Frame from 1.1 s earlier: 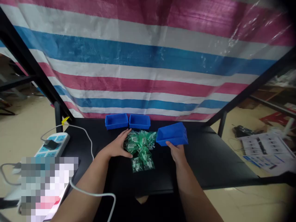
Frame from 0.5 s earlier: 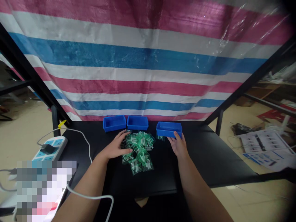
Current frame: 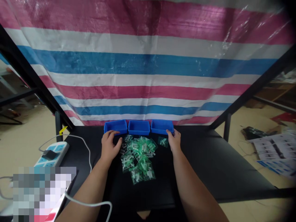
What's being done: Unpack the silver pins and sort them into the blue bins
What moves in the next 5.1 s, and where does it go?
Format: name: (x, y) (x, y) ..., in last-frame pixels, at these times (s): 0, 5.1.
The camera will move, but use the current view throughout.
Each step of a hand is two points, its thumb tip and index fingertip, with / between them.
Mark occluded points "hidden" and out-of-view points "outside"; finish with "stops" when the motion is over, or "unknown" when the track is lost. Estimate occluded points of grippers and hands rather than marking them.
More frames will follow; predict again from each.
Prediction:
left hand: (121, 138)/(119, 132) (124, 148)/(125, 148)

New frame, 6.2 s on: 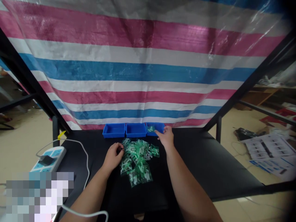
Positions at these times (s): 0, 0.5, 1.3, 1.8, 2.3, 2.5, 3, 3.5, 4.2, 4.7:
green bag of silver pins: (154, 151) (155, 150) (153, 130) (153, 130) (153, 130) hidden hidden hidden hidden hidden
green bag of silver pins: hidden hidden (147, 147) (148, 144) (152, 138) (155, 128) (153, 129) (153, 129) hidden hidden
green bag of silver pins: hidden hidden hidden hidden hidden (146, 146) (146, 145) (151, 140) (153, 129) (153, 129)
green bag of silver pins: hidden hidden hidden hidden hidden hidden hidden hidden (143, 147) (142, 141)
right hand: (155, 130)/(162, 129) (156, 151)/(154, 147) (153, 135)/(154, 136) (147, 146)/(147, 142) (153, 135)/(156, 136) (158, 131)/(160, 131) (145, 143)/(142, 140) (152, 136)/(153, 137) (141, 154)/(138, 144) (145, 138)/(143, 139)

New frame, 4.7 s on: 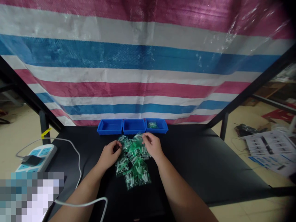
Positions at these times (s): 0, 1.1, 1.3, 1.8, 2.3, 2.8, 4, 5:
green bag of silver pins: (140, 139) (152, 124) (152, 125) (152, 126) (153, 126) hidden hidden hidden
green bag of silver pins: hidden hidden hidden (142, 145) (142, 143) (154, 125) stops
left hand: (121, 148)/(121, 147) (122, 149)/(122, 148) (122, 148)/(122, 147) (125, 149)/(122, 140) (124, 147)/(121, 142) (121, 144)/(119, 137) (116, 142)/(116, 141) (117, 143)/(116, 140)
right hand: (143, 136)/(141, 136) (148, 130)/(148, 125) (149, 129)/(148, 128) (148, 129)/(148, 128) (140, 142)/(138, 132) (158, 128)/(158, 128) (140, 141)/(137, 139) (140, 141)/(137, 141)

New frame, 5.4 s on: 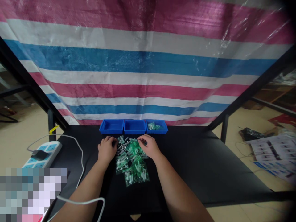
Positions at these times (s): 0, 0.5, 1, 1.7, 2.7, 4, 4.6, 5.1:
green bag of silver pins: (122, 142) (130, 143) (131, 142) (154, 125) hidden hidden hidden hidden
green bag of silver pins: hidden hidden hidden (136, 146) (153, 128) (154, 125) hidden hidden
green bag of silver pins: hidden hidden hidden hidden (133, 145) (133, 143) (156, 126) (155, 125)
left hand: (117, 142)/(117, 142) (126, 145)/(127, 145) (128, 146)/(128, 142) (126, 149)/(130, 144) (128, 151)/(131, 146) (127, 144)/(126, 140) (128, 147)/(128, 144) (129, 147)/(129, 146)
right hand: (140, 141)/(137, 140) (132, 146)/(131, 142) (132, 146)/(134, 141) (150, 134)/(151, 129) (158, 128)/(158, 130) (137, 142)/(138, 145) (162, 129)/(166, 128) (157, 129)/(158, 126)

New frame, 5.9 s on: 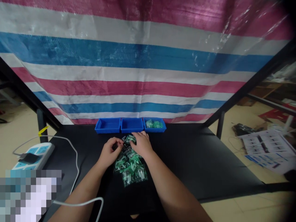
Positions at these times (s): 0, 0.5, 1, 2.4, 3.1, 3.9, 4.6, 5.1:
green bag of silver pins: (129, 140) (151, 124) (153, 123) hidden hidden hidden hidden hidden
green bag of silver pins: (145, 148) (145, 148) (145, 148) (151, 125) (148, 123) (150, 125) hidden hidden
green bag of silver pins: hidden hidden hidden (134, 160) (134, 160) (134, 160) (149, 132) (152, 123)
right hand: (131, 141)/(131, 133) (156, 125)/(155, 123) (155, 127)/(154, 127) (158, 124)/(160, 124) (148, 124)/(146, 121) (142, 138)/(141, 133) (151, 135)/(151, 131) (156, 123)/(155, 117)

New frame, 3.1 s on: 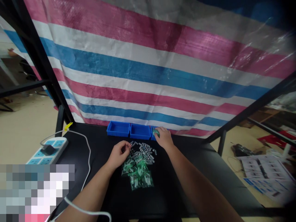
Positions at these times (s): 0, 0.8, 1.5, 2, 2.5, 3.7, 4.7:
green bag of silver pins: (141, 165) (141, 165) (157, 140) (159, 132) (160, 133) hidden hidden
green bag of silver pins: hidden hidden (140, 163) (140, 163) (140, 163) (160, 133) (157, 132)
right hand: (156, 133)/(154, 129) (151, 145)/(150, 140) (160, 144)/(160, 140) (164, 133)/(163, 126) (154, 143)/(153, 138) (166, 133)/(163, 130) (153, 137)/(154, 128)

